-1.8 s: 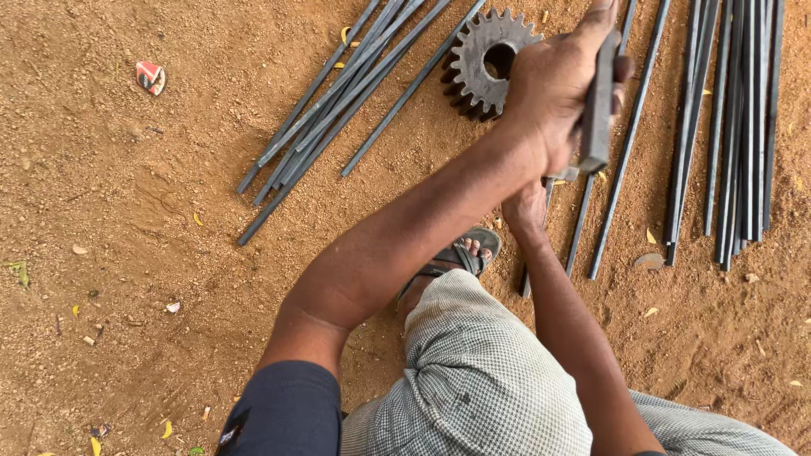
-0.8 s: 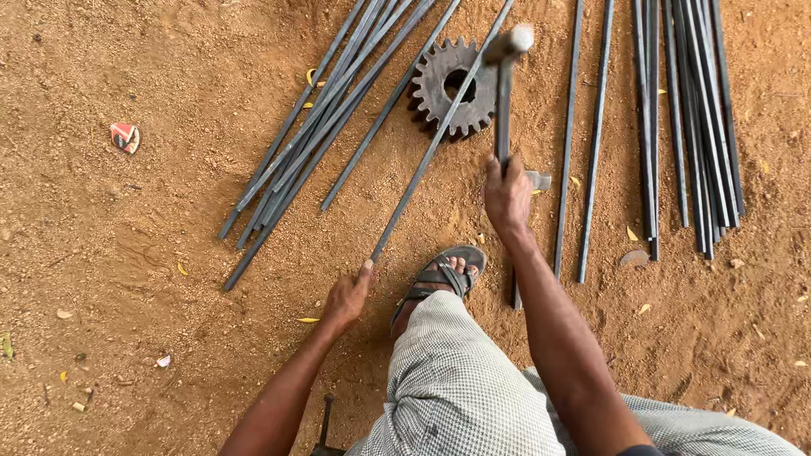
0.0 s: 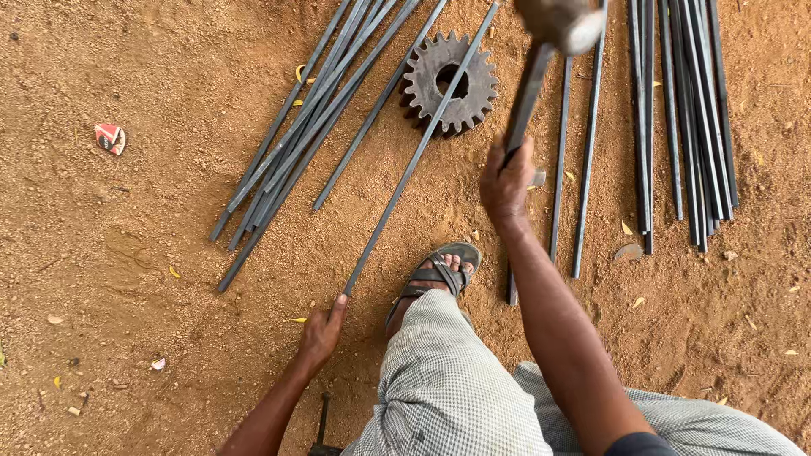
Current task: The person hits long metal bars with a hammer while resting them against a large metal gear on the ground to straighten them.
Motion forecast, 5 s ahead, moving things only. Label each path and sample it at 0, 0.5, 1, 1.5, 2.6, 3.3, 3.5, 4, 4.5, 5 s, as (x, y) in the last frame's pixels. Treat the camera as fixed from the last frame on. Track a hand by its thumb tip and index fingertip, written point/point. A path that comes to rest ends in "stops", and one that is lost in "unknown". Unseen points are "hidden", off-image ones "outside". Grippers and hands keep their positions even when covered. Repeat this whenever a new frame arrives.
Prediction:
long square metal bar: (413, 165) (416, 153) (443, 158) (463, 164) (402, 183) (404, 180) (401, 180) (407, 182) (482, 168) (497, 169)
round-faced hammer: (530, 86) (490, 132) (486, 146) hidden (479, 139) (532, 92) (469, 100) (484, 140) hidden hidden
left hand: (340, 295)/(337, 326) (343, 282)/(340, 307) (426, 145)/(445, 182) (430, 93)/(469, 141) (385, 231)/(384, 239) (368, 247)/(368, 285) (368, 246)/(369, 283) (389, 229)/(387, 253) (453, 104)/(492, 142) (460, 83)/(503, 104)
right hand: (502, 141)/(504, 146) (479, 180)/(485, 193) (481, 193)/(486, 201) (462, 192)/(470, 188) (467, 183)/(478, 192) (493, 138)/(498, 140) (462, 145)/(462, 152) (474, 178)/(477, 186) (467, 177)/(476, 179) (464, 179)/(473, 182)

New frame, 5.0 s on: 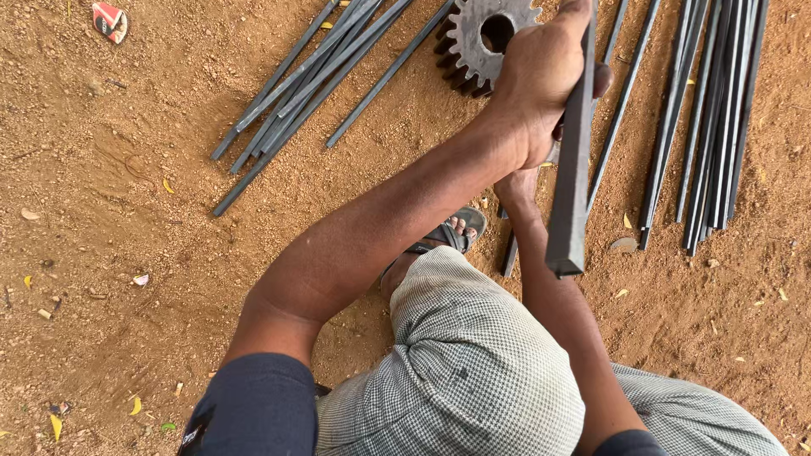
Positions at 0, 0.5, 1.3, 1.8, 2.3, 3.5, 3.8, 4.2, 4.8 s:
long square metal bar: (579, 108) (567, 106) (545, 96) (478, 117) (449, 110) (545, 89) (582, 80) (564, 75) (445, 117)
round-faced hammer: hidden hidden hidden (526, 93) (565, 49) hidden hidden hidden (538, 86)
left hand: outside/(605, 35) (563, 26)/(600, 41) (537, 10)/(581, 37) (488, 96)/(488, 125) (425, 139)/(425, 164) (550, 3)/(562, 52) outside/(592, 27) outside/(586, 20) (407, 166)/(415, 172)
right hand: (504, 134)/(510, 140) (499, 136)/(505, 143) (500, 128)/(506, 133) (504, 139)/(509, 146) (530, 109)/(531, 120) (511, 126)/(513, 126) (508, 131)/(524, 132) (510, 134)/(528, 132) (518, 130)/(528, 132)

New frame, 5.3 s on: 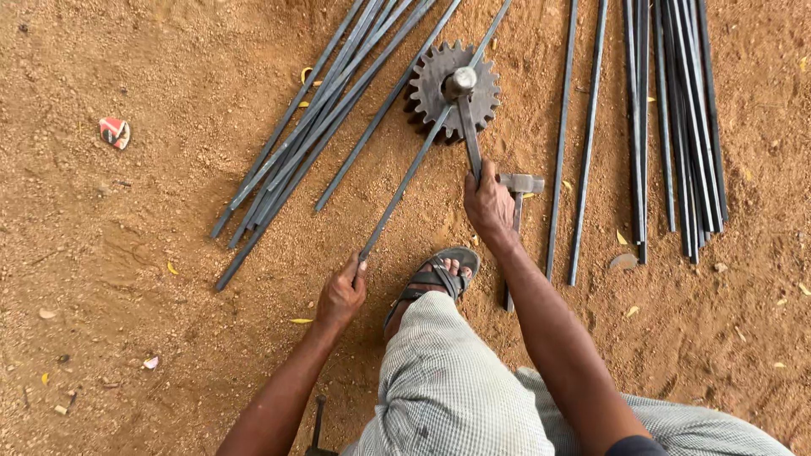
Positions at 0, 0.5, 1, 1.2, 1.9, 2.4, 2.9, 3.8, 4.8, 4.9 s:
long square metal bar: (421, 155) (426, 143) (417, 160) (414, 161) (399, 187) (412, 171) (449, 174) (491, 163) (415, 160) (419, 155)
round-faced hammer: (469, 127) (499, 78) (517, 108) (499, 93) (530, 75) (493, 152) (489, 152) hidden (532, 101) (504, 109)
left hand: (364, 264)/(358, 247) (354, 281)/(344, 262) (343, 292)/(339, 272) (342, 297)/(335, 276) (326, 322)/(317, 304) (339, 308)/(337, 291) (429, 186)/(460, 200) (480, 114)/(514, 127) (335, 285)/(330, 263) (336, 285)/(331, 267)
right hand: (472, 172)/(481, 168) (494, 118)/(502, 123) (486, 155)/(492, 157) (490, 143)/(493, 151) (508, 130)/(511, 135) (485, 193)/(491, 200) (484, 198)/(491, 202) (472, 186)/(474, 192) (505, 148)/(510, 153) (491, 148)/(496, 153)

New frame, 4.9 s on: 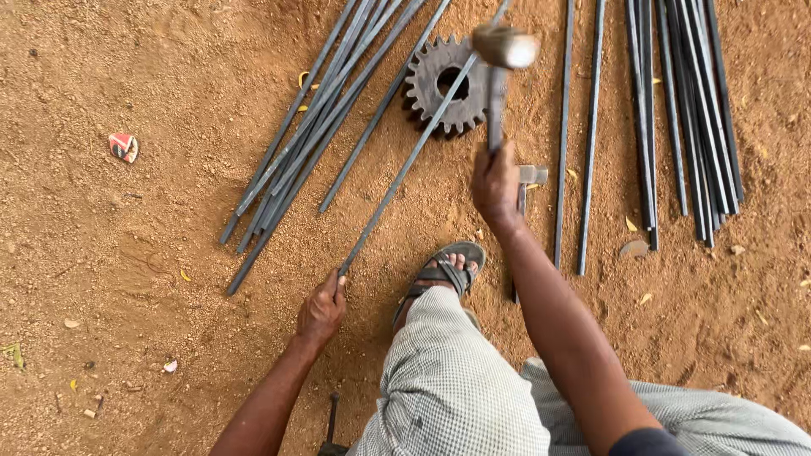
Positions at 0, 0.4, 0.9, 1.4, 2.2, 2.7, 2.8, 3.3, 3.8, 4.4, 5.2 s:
long square metal bar: (416, 152) (406, 174) (419, 152) (437, 178) (460, 192) (462, 193) (463, 194) (457, 195) (409, 164) (407, 185) (417, 171)
round-faced hammer: (495, 101) (522, 77) (496, 139) (486, 123) (470, 106) (476, 102) (476, 102) (474, 101) (477, 141) (499, 102) (481, 142)
left hand: (339, 285)/(334, 267) (331, 306)/(327, 287) (343, 293)/(355, 292) (423, 153)/(461, 162) (429, 131)/(480, 164) (421, 139)/(467, 179) (421, 139)/(468, 180) (420, 132)/(463, 170) (375, 243)/(376, 252) (378, 246)/(380, 277) (411, 187)/(415, 212)
right hand: (484, 142)/(489, 147) (501, 132)/(506, 140) (491, 183)/(495, 188) (468, 187)/(482, 184) (452, 192)/(475, 157) (453, 200)/(468, 181) (451, 200)/(469, 182) (454, 199)/(464, 184) (472, 185)/(477, 191) (476, 139)/(481, 146) (473, 184)/(483, 190)

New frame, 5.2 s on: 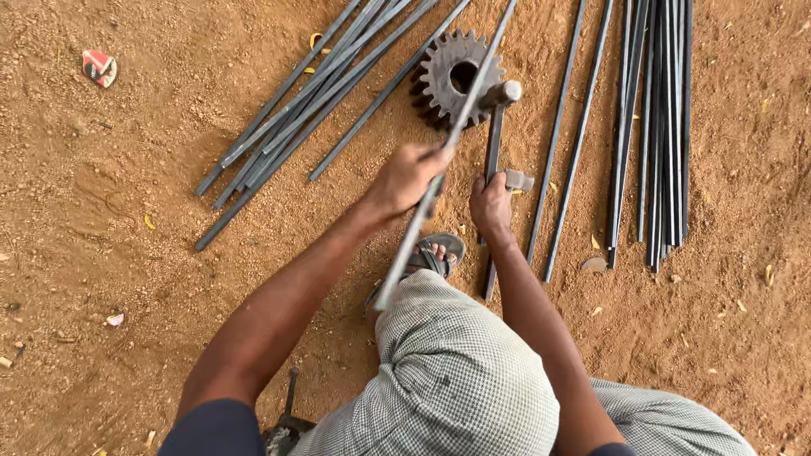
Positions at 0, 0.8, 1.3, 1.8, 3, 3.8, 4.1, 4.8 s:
long square metal bar: (454, 139) (514, 131) (525, 131) (523, 135) (389, 65) hidden hidden hidden
round-faced hammer: (495, 133) hidden hidden hidden (503, 136) (489, 213) (484, 235) (484, 235)
long square metal bar: (555, 133) (555, 133) (555, 133) (555, 133) (555, 133) (555, 133) (555, 133) (732, 111)
left hand: (446, 154)/(442, 181) (486, 43)/(527, 98) (481, 34)/(519, 74) (478, 43)/(519, 79) (366, 101)/(343, 85) (599, 120)/(588, 108) (532, 211)/(514, 197) (543, 144)/(535, 172)
right hand: (481, 172)/(487, 181) (465, 177)/(476, 173) (460, 179)/(472, 174) (459, 182)/(470, 178) (505, 173)/(509, 177) (528, 281)/(532, 246) (557, 288)/(559, 278) (548, 210)/(533, 218)

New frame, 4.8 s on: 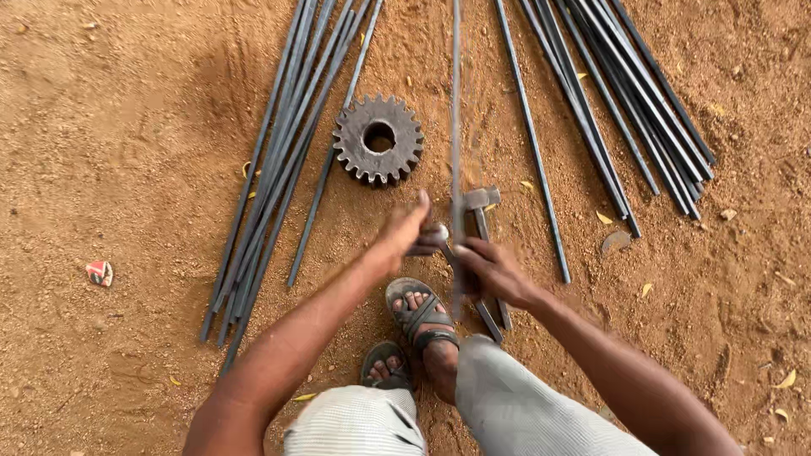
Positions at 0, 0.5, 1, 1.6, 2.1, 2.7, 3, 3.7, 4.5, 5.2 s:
round-faced hammer: (459, 272) (449, 257) (446, 239) (413, 118) (435, 105) (420, 148) (419, 150) (416, 136) (413, 118) (409, 117)
long square metal bar: (456, 158) (385, 187) (369, 248) (367, 249) (371, 250) (367, 256) (369, 214) (453, 148) (454, 159) (456, 150)
left hand: (421, 195)/(434, 219) (348, 331)/(339, 361) (341, 392)/(344, 412) (335, 397)/(341, 410) (330, 393)/(338, 400) (320, 361)/(329, 362) (334, 235)/(347, 260) (343, 111)/(380, 130) (342, 130)/(378, 128) (336, 126)/(369, 120)
right hand: (460, 253)/(456, 263) (434, 277)/(451, 259) (444, 263)/(454, 274) (416, 160)/(421, 128) (429, 147)/(437, 114) (419, 179)/(425, 149) (414, 188)/(425, 159) (394, 181)/(408, 156) (403, 202)/(409, 178) (396, 208)/(399, 183)

